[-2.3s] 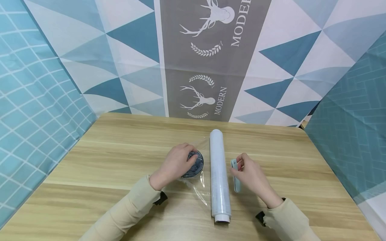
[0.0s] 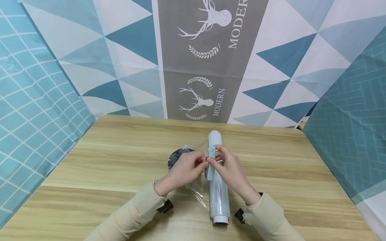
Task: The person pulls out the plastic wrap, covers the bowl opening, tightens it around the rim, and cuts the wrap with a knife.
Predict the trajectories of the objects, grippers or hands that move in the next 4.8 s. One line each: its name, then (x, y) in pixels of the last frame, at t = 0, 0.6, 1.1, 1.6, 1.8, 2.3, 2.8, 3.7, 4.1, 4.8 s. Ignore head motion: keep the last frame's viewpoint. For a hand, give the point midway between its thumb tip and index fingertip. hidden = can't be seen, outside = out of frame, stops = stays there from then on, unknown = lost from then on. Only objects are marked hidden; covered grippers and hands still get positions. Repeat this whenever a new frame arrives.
mint green folding knife: (211, 163) (213, 164) (213, 156) (212, 156) (211, 158) (209, 160) (211, 161) (220, 144) (222, 137) (215, 139)
clear plastic wrap sheet: (197, 184) (197, 184) (197, 184) (197, 184) (197, 184) (197, 184) (197, 184) (197, 184) (197, 184) (193, 170)
left hand: (204, 166) (202, 167) (197, 163) (194, 156) (193, 155) (194, 154) (196, 154) (193, 136) (195, 129) (193, 143)
right hand: (206, 155) (207, 157) (209, 158) (208, 162) (208, 164) (206, 165) (208, 166) (217, 148) (218, 138) (212, 140)

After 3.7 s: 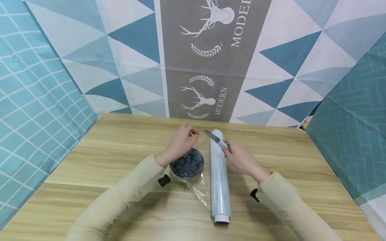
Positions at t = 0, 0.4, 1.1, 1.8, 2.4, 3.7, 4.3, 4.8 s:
mint green folding knife: (221, 143) (223, 137) (217, 138) (214, 141) (210, 140) (211, 144) (214, 153) (214, 163)
left hand: (195, 135) (197, 128) (195, 142) (195, 141) (198, 143) (197, 141) (197, 139) (198, 138)
right hand: (219, 148) (220, 137) (214, 139) (209, 142) (207, 141) (208, 145) (211, 154) (212, 164)

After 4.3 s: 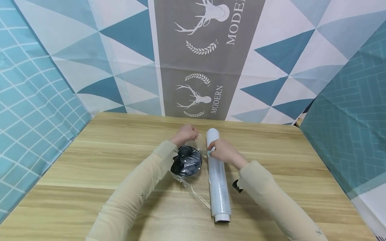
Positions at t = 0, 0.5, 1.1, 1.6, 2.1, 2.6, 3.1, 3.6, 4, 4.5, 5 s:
mint green folding knife: (210, 152) (210, 162) (214, 173) (216, 183) (218, 192) (222, 206) (223, 218) (226, 223) (226, 238) (246, 216) (255, 184)
left hand: (193, 138) (194, 137) (193, 137) (194, 136) (193, 136) (192, 136) (191, 136) (191, 136) (190, 136) (185, 137) (178, 141)
right hand: (207, 153) (208, 163) (210, 174) (211, 182) (211, 191) (214, 205) (214, 217) (216, 228) (216, 237) (233, 204) (245, 185)

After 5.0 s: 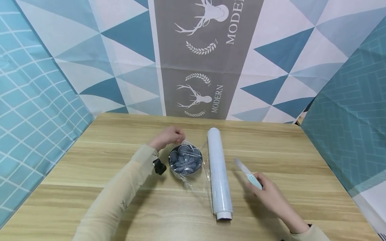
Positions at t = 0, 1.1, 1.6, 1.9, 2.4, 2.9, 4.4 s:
mint green folding knife: (252, 178) (249, 186) (246, 183) stops
left hand: (179, 140) (178, 145) (178, 138) (184, 134) (190, 146) (189, 144) (180, 145)
right hand: (246, 184) (250, 196) (247, 194) (239, 172) (211, 151) (197, 153) (199, 152)

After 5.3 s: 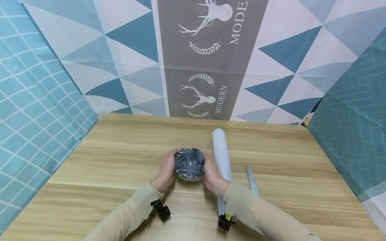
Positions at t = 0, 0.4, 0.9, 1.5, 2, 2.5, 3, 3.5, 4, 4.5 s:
left hand: (177, 150) (178, 146) (180, 149) (179, 150) (176, 150) (174, 147) (178, 147) (189, 154) (206, 162) (220, 170)
right hand: (199, 154) (200, 157) (198, 156) (197, 156) (199, 156) (206, 150) (211, 154) (217, 161) (233, 170) (250, 183)

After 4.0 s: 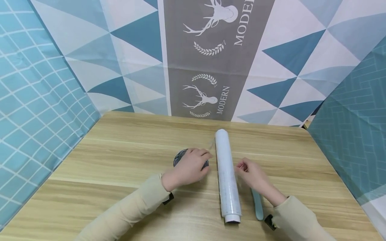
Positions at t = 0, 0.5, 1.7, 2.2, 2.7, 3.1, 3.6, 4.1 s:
mint green folding knife: (256, 199) (255, 190) (252, 177) (252, 176) (257, 169) (254, 163) (249, 164) (246, 164)
left hand: (209, 162) (222, 169) (238, 162) (236, 165) (237, 158) (237, 157) (236, 162) (235, 164)
right hand: (235, 170) (252, 183) (249, 178) (247, 178) (251, 169) (254, 160) (253, 157) (249, 154)

